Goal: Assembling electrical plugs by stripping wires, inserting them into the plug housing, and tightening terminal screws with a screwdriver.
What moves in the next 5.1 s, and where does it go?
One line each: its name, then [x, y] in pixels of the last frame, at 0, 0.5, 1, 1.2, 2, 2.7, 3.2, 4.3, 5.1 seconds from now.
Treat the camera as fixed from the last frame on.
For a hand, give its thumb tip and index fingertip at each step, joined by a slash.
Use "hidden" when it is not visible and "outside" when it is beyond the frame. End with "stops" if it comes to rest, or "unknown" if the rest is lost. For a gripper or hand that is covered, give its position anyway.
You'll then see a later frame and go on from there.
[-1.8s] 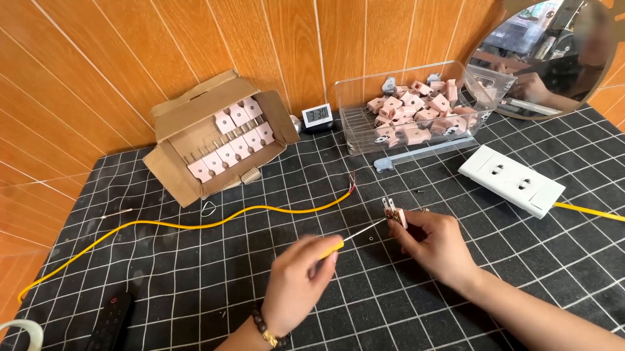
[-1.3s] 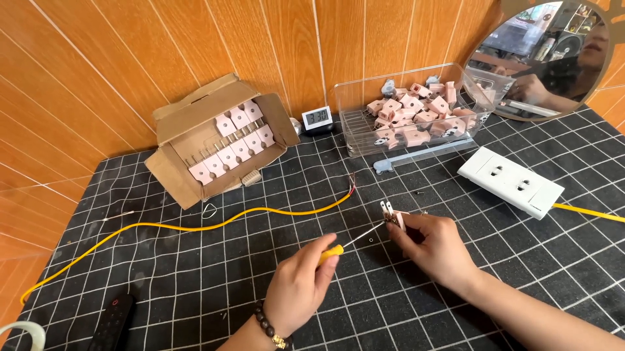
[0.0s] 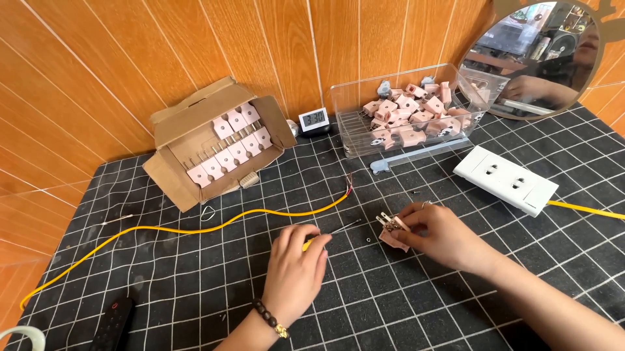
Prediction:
pink plug body with metal prongs: [394, 224] [376, 256] [375, 261] [375, 258] [366, 268] [367, 265] [367, 268] [370, 279] [384, 234]
pink plug cover half: [393, 240] [356, 266] [354, 265] [348, 258] [361, 270] [361, 269] [363, 269] [371, 281] [386, 236]
left hand: [324, 251]/[328, 238] [367, 288]/[349, 246] [366, 287]/[347, 247] [358, 278]/[344, 243] [370, 281]/[364, 252] [367, 285]/[364, 258] [369, 284]/[364, 260] [339, 264]/[339, 246] [363, 295]/[362, 283]
right hand: [393, 235]/[390, 242] [372, 258]/[356, 264] [373, 261]/[353, 262] [371, 259]/[356, 261] [375, 264]/[350, 263] [362, 278]/[346, 281] [358, 287]/[345, 278] [371, 286]/[350, 279] [387, 236]/[369, 241]

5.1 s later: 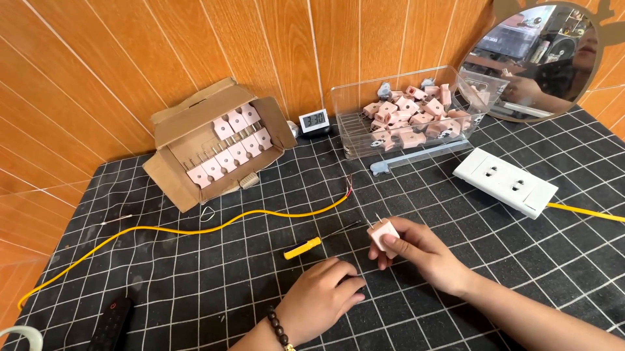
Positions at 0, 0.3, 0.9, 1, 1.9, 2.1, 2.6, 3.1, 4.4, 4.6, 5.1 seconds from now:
pink plug body with metal prongs: [383, 235] [382, 234] [377, 237] [377, 238] [367, 257] [364, 260] [358, 267] [358, 271] [337, 250] stops
pink plug cover half: [385, 237] [384, 236] [379, 239] [379, 240] [367, 260] [364, 263] [357, 270] [356, 273] [337, 251] stops
left hand: [362, 296]/[361, 284] [359, 291]/[354, 290] [348, 285]/[349, 292] [360, 289]/[358, 285] [352, 274]/[353, 269] [352, 275]/[355, 273] [357, 279]/[343, 248] [356, 280]/[356, 258] [336, 258]/[329, 244] stops
right hand: [386, 237]/[368, 242] [385, 234]/[371, 243] [378, 240]/[364, 243] [378, 241]/[366, 246] [363, 274]/[356, 261] [361, 280]/[351, 261] [358, 291]/[340, 262] [357, 290]/[341, 273] [362, 305]/[341, 282] [364, 309]/[346, 294] [372, 277]/[362, 270]

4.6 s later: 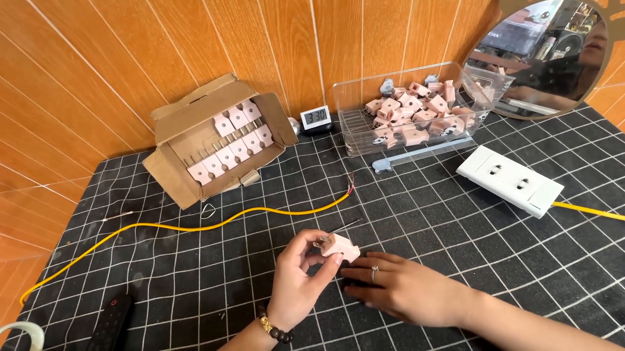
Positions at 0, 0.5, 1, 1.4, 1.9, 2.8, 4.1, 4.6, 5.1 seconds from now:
yellow and blue screwdriver: [322, 237] [322, 237] [322, 237] [322, 237] [322, 237] [322, 237] [340, 254] [336, 251] [335, 253]
pink plug body with metal prongs: [340, 248] [341, 249] [362, 273] [361, 277] [364, 278] [357, 268] [397, 204] [393, 210] [392, 213]
pink plug cover half: [340, 250] [340, 251] [360, 275] [359, 279] [362, 280] [357, 271] [397, 206] [392, 212] [390, 215]
left hand: [338, 256]/[332, 244] [340, 257]/[334, 245] [359, 282]/[356, 265] [359, 286]/[358, 262] [361, 286]/[361, 263] [358, 277]/[356, 258] [338, 263]/[339, 244] stops
right hand: [367, 307]/[348, 292] [375, 275]/[365, 268] [368, 263]/[369, 266] [367, 268]/[361, 275] [370, 269]/[359, 275] [361, 290]/[348, 271] [393, 223]/[391, 205] [390, 229]/[395, 217] [388, 231]/[394, 220]

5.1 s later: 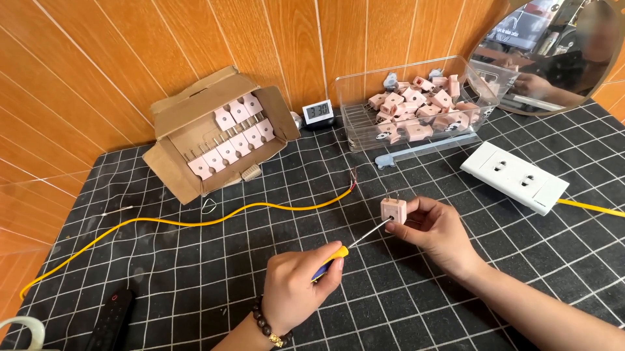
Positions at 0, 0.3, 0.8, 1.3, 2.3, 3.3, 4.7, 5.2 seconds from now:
left hand: [341, 260]/[339, 246] [347, 264]/[348, 244] [339, 255]/[339, 243] [344, 260]/[347, 248] [339, 259]/[337, 243] [340, 259]/[351, 258] [335, 262]/[348, 251] [341, 263]/[341, 244]

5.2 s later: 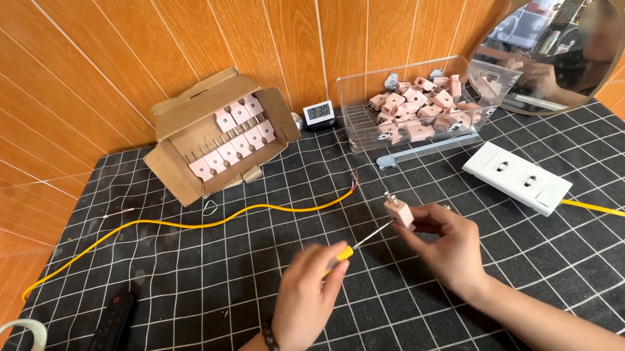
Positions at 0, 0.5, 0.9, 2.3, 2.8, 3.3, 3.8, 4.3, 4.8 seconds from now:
yellow and blue screwdriver: [344, 253] [344, 255] [344, 256] [343, 260] [347, 260] [346, 263] [352, 278] [340, 269] [351, 283]
pink plug body with metal prongs: [399, 213] [395, 216] [394, 220] [395, 220] [394, 222] [392, 228] [399, 227] [389, 229] [398, 230]
pink plug cover half: [396, 214] [392, 218] [391, 222] [392, 222] [391, 224] [389, 230] [396, 229] [387, 231] [394, 232]
left hand: [344, 265]/[343, 245] [340, 265]/[352, 254] [342, 262]/[351, 251] [349, 271]/[351, 252] [350, 270]/[352, 268] [351, 268]/[347, 260] [357, 279]/[371, 302] [362, 273]/[347, 276] [355, 277]/[374, 297]
right hand: [396, 228]/[401, 215] [390, 233]/[395, 224] [389, 234]/[394, 228] [392, 234]/[399, 226] [390, 238]/[396, 230] [387, 244]/[398, 240] [400, 240]/[411, 228] [388, 242]/[400, 234] [394, 244]/[406, 234]

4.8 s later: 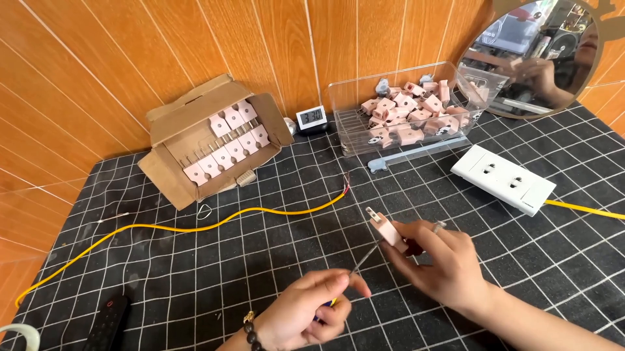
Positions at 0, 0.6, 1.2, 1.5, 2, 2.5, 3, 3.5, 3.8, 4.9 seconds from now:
yellow and blue screwdriver: [343, 283] [340, 272] [341, 264] [347, 268] [343, 271] [338, 266] [334, 254] stops
pink plug body with metal prongs: [388, 231] [382, 239] [394, 210] [392, 213] [392, 215] [386, 226] [400, 203] [358, 276] [342, 250] hidden
pink plug cover half: [385, 233] [380, 241] [393, 212] [391, 215] [391, 217] [384, 228] [399, 205] [358, 278] [343, 252] hidden
left hand: [347, 277]/[366, 297] [328, 284]/[347, 261] [349, 270]/[362, 275] [348, 272]/[363, 286] [341, 263]/[363, 287] [344, 270]/[335, 268] [336, 261]/[334, 254] [361, 287]/[355, 259] [340, 262]/[338, 239] [205, 139]/[210, 141]
right hand: [385, 245]/[396, 234] [381, 252]/[389, 252] [384, 232]/[378, 213] [384, 233]/[376, 217] [385, 233]/[378, 213] [388, 241]/[399, 246] [394, 218]/[395, 200] [362, 288]/[355, 264] [365, 264]/[362, 225] [364, 263]/[355, 257]

